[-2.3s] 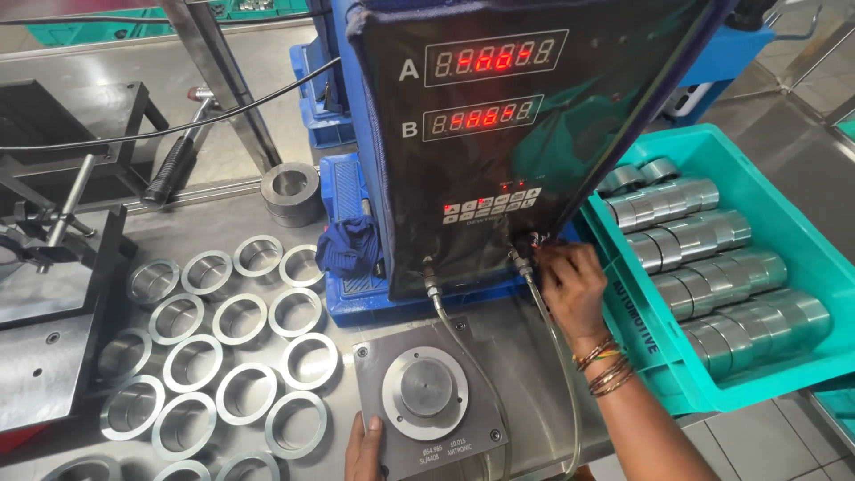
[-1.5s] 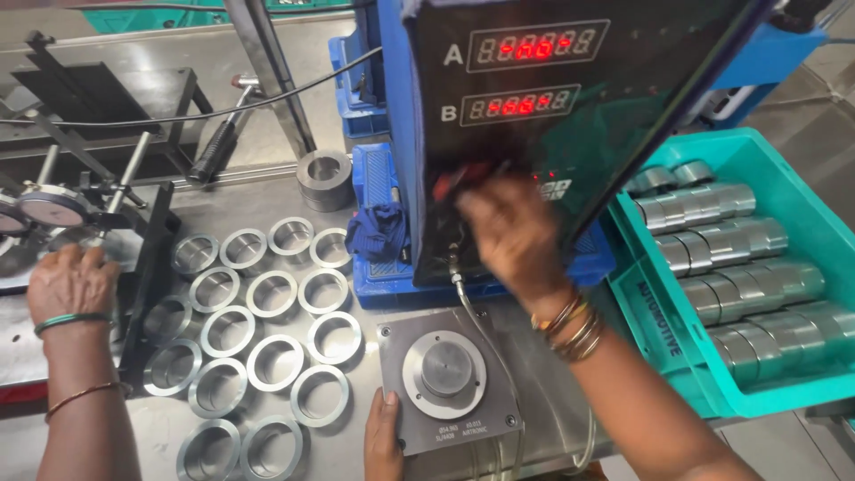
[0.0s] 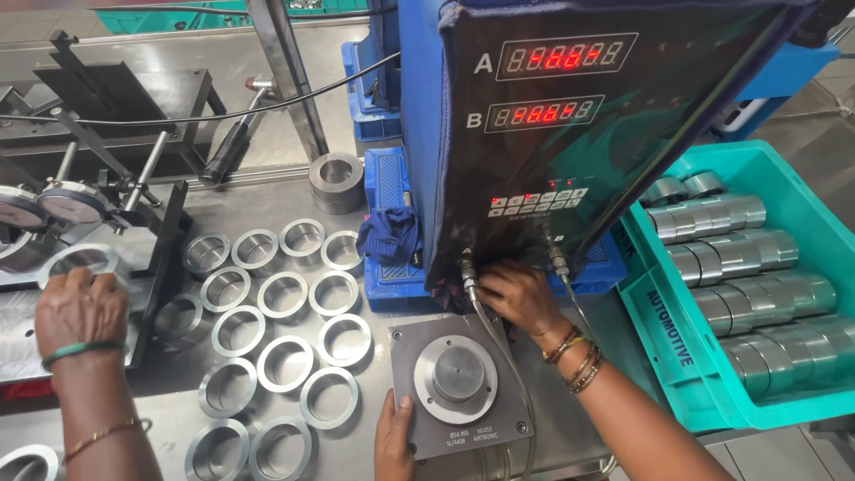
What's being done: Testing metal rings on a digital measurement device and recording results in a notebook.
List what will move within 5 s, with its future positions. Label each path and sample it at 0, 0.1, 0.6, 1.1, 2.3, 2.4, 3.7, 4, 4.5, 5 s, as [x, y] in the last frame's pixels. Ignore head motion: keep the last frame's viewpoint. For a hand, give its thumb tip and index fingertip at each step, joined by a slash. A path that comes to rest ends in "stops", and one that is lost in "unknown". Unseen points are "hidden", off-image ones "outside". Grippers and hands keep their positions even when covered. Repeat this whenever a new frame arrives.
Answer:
dark cloth with orange pattern: [461, 287] [461, 288] [499, 284] [505, 279] [511, 297] [477, 320] [447, 301] [460, 299] [450, 311] [423, 210]
left hand: [403, 398]/[416, 382] [403, 398]/[417, 384] [402, 400]/[415, 387] [406, 402]/[414, 383] [448, 383]/[410, 333] [488, 379]/[470, 313] [435, 314]/[445, 288] [453, 325]/[460, 299] [454, 312]/[445, 315] [447, 253]/[439, 230]
right hand: [477, 292]/[482, 285] [474, 289]/[484, 283] [507, 284]/[516, 286] [515, 312]/[494, 282] [544, 320]/[524, 307] [514, 327]/[493, 308] [687, 320]/[688, 311] [687, 318]/[687, 311] [687, 319]/[686, 308] [682, 315]/[680, 310]

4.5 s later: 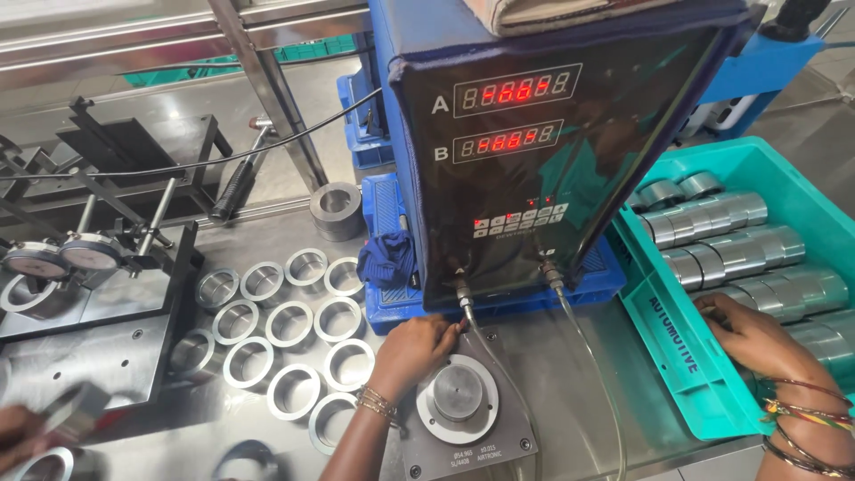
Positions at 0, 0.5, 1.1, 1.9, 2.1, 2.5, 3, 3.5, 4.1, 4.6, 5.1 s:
dark cloth with orange pattern: [454, 327] [410, 235] [590, 149] [471, 237] [526, 245] [432, 249] [385, 315] [476, 319] [495, 319] [516, 373] [562, 423]
left hand: [457, 328]/[450, 331] [435, 275]/[427, 253] [662, 167]/[673, 95] [542, 228]/[554, 181] [539, 258]/[570, 228] [481, 245]/[478, 199] [425, 332]/[439, 316] [475, 310]/[466, 327] [468, 383]/[446, 357] [479, 402]/[435, 365] [476, 404]/[434, 365]
right hand: [698, 320]/[697, 309] [692, 316]/[692, 312] [691, 316]/[689, 312] [694, 319]/[690, 309] [695, 321]/[691, 310] [694, 319]/[694, 311] [696, 322]/[692, 312] [700, 322]/[694, 314] [510, 310]/[510, 281] [507, 399]/[526, 394] [587, 383]/[591, 352]

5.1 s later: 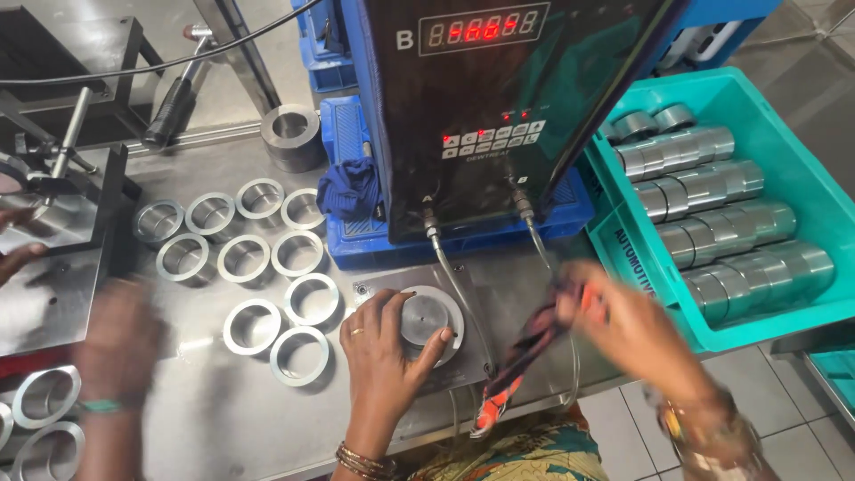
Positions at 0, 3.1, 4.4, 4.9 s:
dark cloth with orange pattern: [532, 347] hidden [577, 181] [577, 181]
left hand: [449, 331]/[405, 294] [326, 316]/[329, 303] [449, 361]/[420, 295] [465, 359]/[427, 290]

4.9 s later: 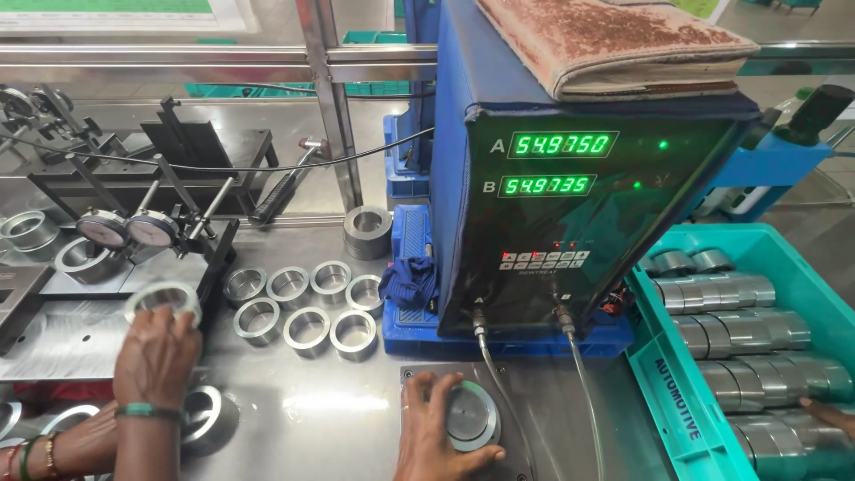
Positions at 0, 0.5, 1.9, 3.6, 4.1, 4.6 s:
metal ring: [466, 414] [460, 420] [325, 381] [320, 355] stops
metal ring: hidden hidden hidden [468, 410] [357, 398] [344, 417]
left hand: [496, 460]/[466, 382] [492, 458]/[466, 376] [375, 391]/[347, 370] [484, 447]/[461, 380] [406, 418]/[368, 377] [385, 432]/[350, 391]

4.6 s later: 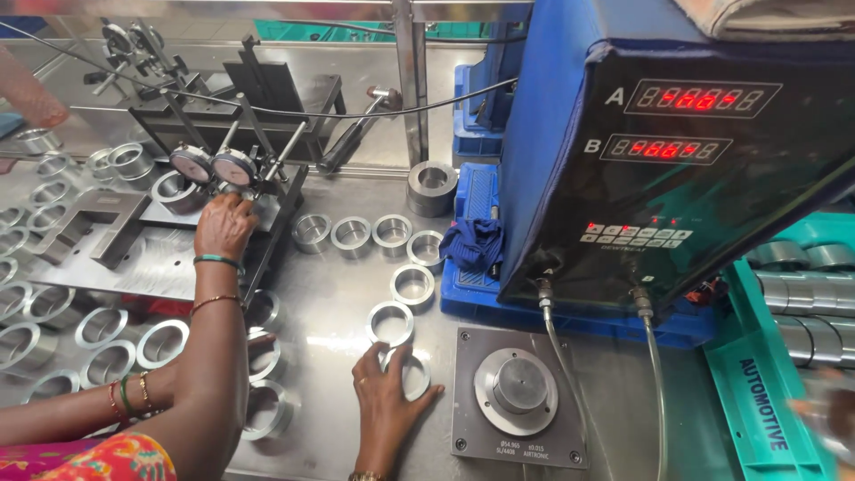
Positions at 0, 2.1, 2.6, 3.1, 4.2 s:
metal ring: [407, 375] [375, 275] stops
metal ring: [826, 405] [530, 397] [531, 398] [412, 358] [355, 324]
left hand: [439, 392]/[407, 348] [537, 430]/[518, 358] [541, 436]/[523, 358] [315, 346]/[296, 317] [390, 320]/[361, 302]

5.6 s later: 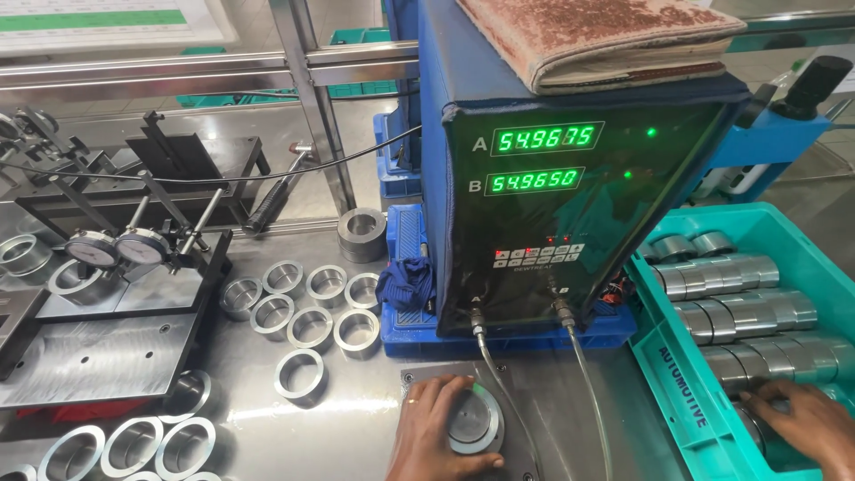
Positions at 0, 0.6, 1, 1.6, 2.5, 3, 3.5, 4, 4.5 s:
blue cloth: [403, 285] [403, 285] [403, 285] [522, 411] [610, 335] [355, 397] [409, 283] stops
metal ring: [469, 418] [368, 390] [334, 409] stops
metal ring: hidden hidden hidden hidden hidden hidden hidden [827, 400] [453, 414]
left hand: [497, 465]/[467, 382] [408, 406]/[362, 364] [388, 369]/[357, 343] [544, 425]/[528, 379] [455, 432]/[445, 395] [288, 354]/[333, 365] [452, 347]/[457, 334] [441, 388]/[459, 386] [402, 384]/[428, 371]
right hand: [744, 396]/[763, 398] [782, 365]/[798, 366] [674, 354]/[679, 338] [554, 402]/[519, 363] [631, 320]/[624, 318] [672, 365]/[670, 349] [787, 439]/[789, 422] [792, 384]/[809, 369] [448, 439]/[470, 422]

